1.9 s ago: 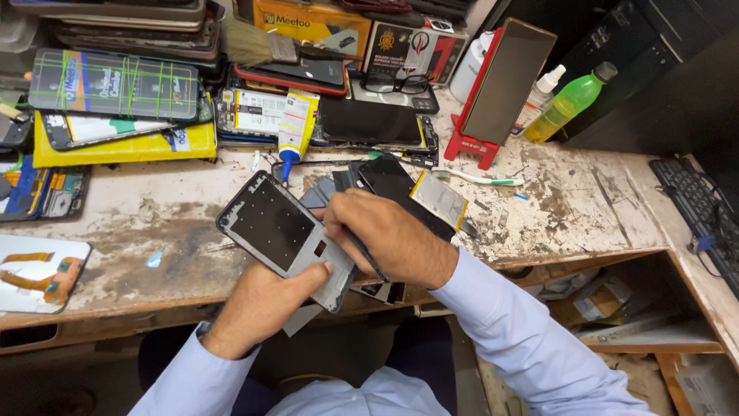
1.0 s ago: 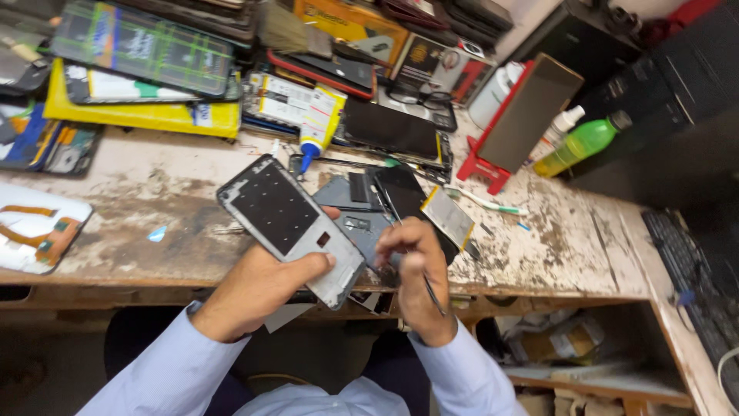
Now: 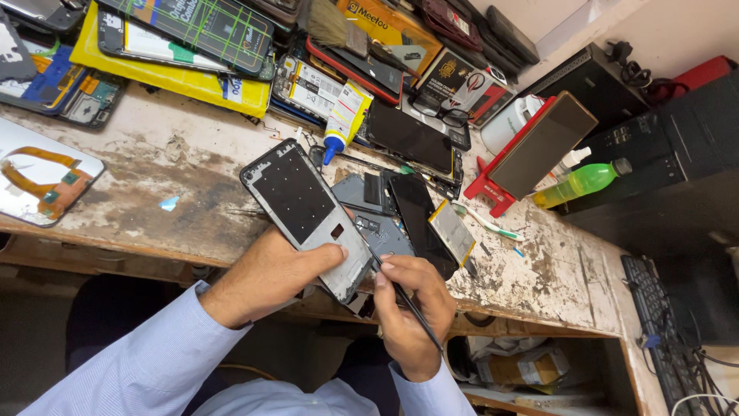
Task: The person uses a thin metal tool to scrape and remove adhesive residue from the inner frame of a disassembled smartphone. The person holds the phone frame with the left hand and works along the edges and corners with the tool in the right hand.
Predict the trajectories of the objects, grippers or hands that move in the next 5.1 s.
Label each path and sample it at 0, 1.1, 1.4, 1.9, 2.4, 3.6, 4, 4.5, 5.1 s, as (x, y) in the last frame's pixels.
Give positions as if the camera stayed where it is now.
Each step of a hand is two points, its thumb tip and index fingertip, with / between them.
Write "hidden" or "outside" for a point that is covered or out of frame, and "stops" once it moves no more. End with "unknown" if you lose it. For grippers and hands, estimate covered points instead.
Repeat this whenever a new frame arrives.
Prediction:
black metal tweezers: (404, 297) (395, 299) (389, 290) (387, 292) (420, 269) (413, 247) (407, 244) (390, 236) (398, 231)
left hand: (338, 252)/(348, 226) (339, 256)/(352, 226) (337, 259)/(350, 230) (338, 258)/(348, 226) (336, 254)/(346, 217) (340, 261)/(348, 213) (338, 263)/(348, 216) (341, 271)/(358, 213) (344, 269)/(365, 211)
right hand: (381, 275)/(389, 269) (373, 269)/(382, 267) (363, 259)/(373, 258) (365, 262)/(375, 261) (402, 246)/(404, 231) (384, 229)/(383, 229) (371, 240)/(388, 230) (358, 222)/(375, 223) (363, 225)/(380, 221)

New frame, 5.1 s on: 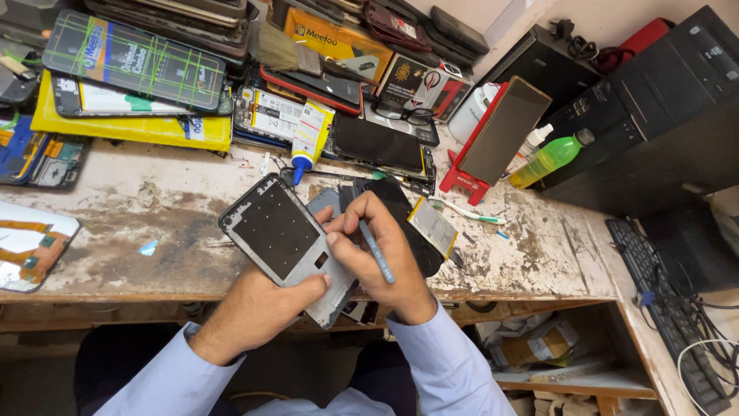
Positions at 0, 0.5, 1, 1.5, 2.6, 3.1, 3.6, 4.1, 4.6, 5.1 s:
grey and black smartphone frame: (289, 250) (288, 252) (288, 252) (297, 255) (300, 254) (301, 254) (297, 253) (306, 293) (306, 295) (311, 299)
black metal tweezers: (368, 237) (364, 234) (362, 232) (361, 229) (356, 226) (371, 228) (380, 241) (376, 273) (365, 265) (357, 256)
left hand: (323, 282)/(335, 223) (320, 284)/(322, 219) (319, 283)/(320, 219) (327, 288)/(327, 259) (327, 286)/(328, 255) (328, 287)/(332, 260) (325, 286)/(325, 224) (237, 230)/(286, 221) (235, 227)/(292, 221) (256, 236)/(297, 231)
right hand: (334, 237)/(350, 230) (325, 234)/(344, 226) (324, 230)/(344, 227) (319, 215)/(341, 220) (316, 206)/(339, 217) (331, 222)/(355, 222) (340, 238)/(361, 231) (335, 267)/(358, 265) (327, 261)/(347, 257) (315, 239)/(340, 245)

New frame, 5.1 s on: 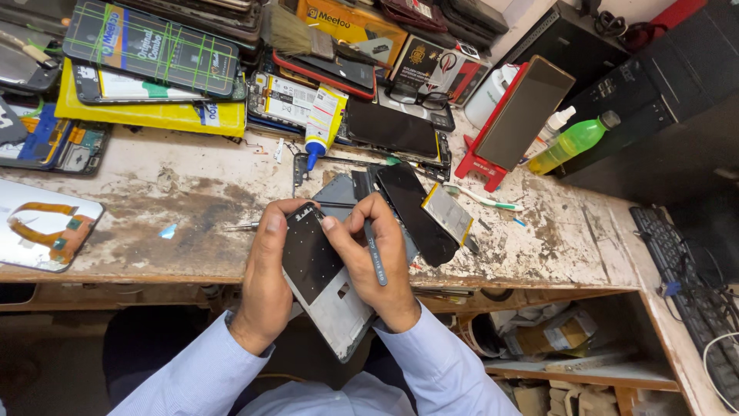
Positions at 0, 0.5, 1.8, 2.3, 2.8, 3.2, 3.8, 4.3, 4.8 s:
black metal tweezers: (372, 239) (374, 237) (374, 239) (370, 246) (407, 266) (376, 259) (398, 273) (400, 272) (375, 263)
left hand: (271, 218)/(311, 214) (273, 218)/(315, 215) (254, 221)/(305, 213) (251, 217)/(304, 210) (251, 214)/(303, 207) (264, 218)/(308, 210) (261, 213)/(304, 209) (257, 212)/(307, 210) (265, 211)/(307, 198)
right hand: (329, 222)/(355, 228) (331, 221)/(357, 227) (335, 238)/(357, 232) (327, 241)/(346, 230) (386, 235)/(375, 230) (340, 250)/(351, 238) (380, 234)/(391, 234) (380, 247)/(375, 233) (348, 249)/(353, 234)

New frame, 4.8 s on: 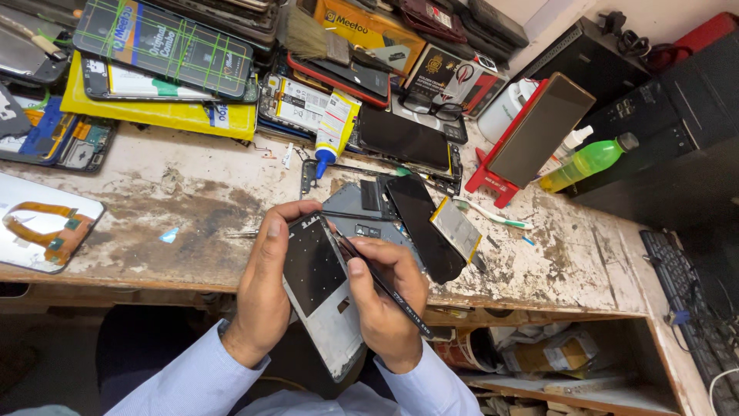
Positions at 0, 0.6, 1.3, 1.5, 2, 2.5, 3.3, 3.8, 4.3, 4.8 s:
black metal tweezers: (381, 281) (381, 285) (374, 287) (373, 286) (372, 290) (371, 290) (371, 290) (373, 293) (379, 299) (374, 293)
left hand: (272, 221)/(316, 209) (268, 222)/(311, 205) (270, 224)/(315, 207) (269, 222)/(315, 208) (275, 226)/(317, 210) (277, 229)/(315, 210) stops

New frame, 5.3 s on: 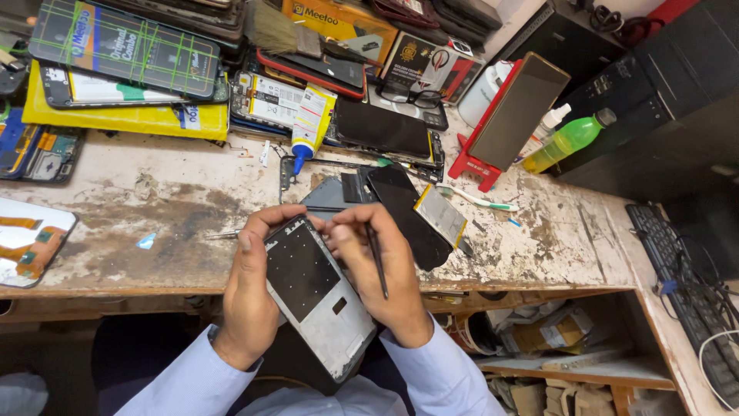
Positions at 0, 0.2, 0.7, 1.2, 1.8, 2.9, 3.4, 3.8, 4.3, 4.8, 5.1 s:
black metal tweezers: (375, 251) (368, 239) (371, 242) (372, 243) (342, 259) (345, 257) (376, 260) (391, 249) (378, 250) (370, 261) (366, 259)
left hand: (244, 233)/(299, 213) (249, 236)/(299, 214) (272, 241)/(314, 219) (271, 237)/(314, 220) (271, 236)/(310, 217) (273, 224)/(314, 215) (242, 215)/(306, 208) (246, 209)/(311, 213) stops
right hand: (341, 231)/(338, 224) (328, 239)/(337, 231) (326, 224)/(348, 229) (329, 229)/(351, 231) (335, 248)/(327, 234) (342, 257)/(339, 251) (345, 246)/(366, 243) (402, 229)/(355, 216) (355, 235)/(352, 225) (337, 238)/(338, 228) (335, 237)/(335, 229)

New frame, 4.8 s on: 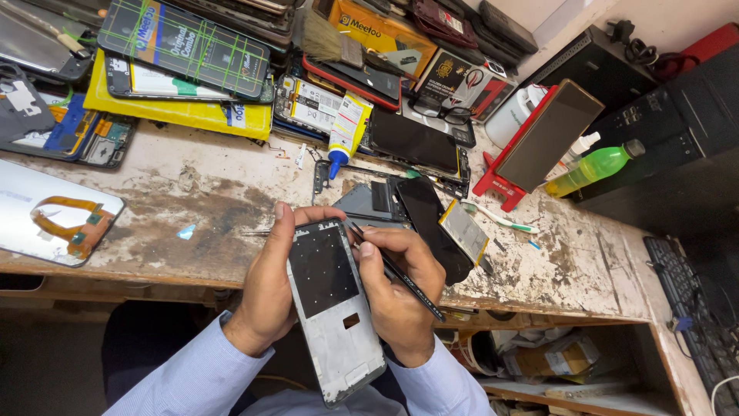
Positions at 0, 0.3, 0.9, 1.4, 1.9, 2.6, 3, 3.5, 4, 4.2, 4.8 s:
grey and black smartphone frame: (334, 310) (334, 308) (333, 310) (333, 311) (334, 313) (335, 310) (336, 318) (332, 326) stops
black metal tweezers: (397, 272) (394, 270) (388, 269) (389, 270) (390, 268) (399, 255) (389, 226) (389, 216) (392, 216) (398, 218) (373, 248)
left hand: (276, 205)/(339, 215) (277, 207)/(339, 215) (278, 209)/(338, 218) (278, 210)/(339, 219) (277, 211)/(338, 219) (277, 213)/(340, 215) (295, 217)/(342, 205) stops
right hand: (366, 246)/(368, 236) (364, 245)/(366, 237) (359, 247)/(360, 238) (359, 250)/(361, 240) (357, 248)/(360, 240) (376, 238)/(377, 226) (354, 231)/(353, 217) (342, 235)/(364, 221) (345, 234)/(366, 222) (359, 231)/(372, 222) (356, 247)/(359, 243)

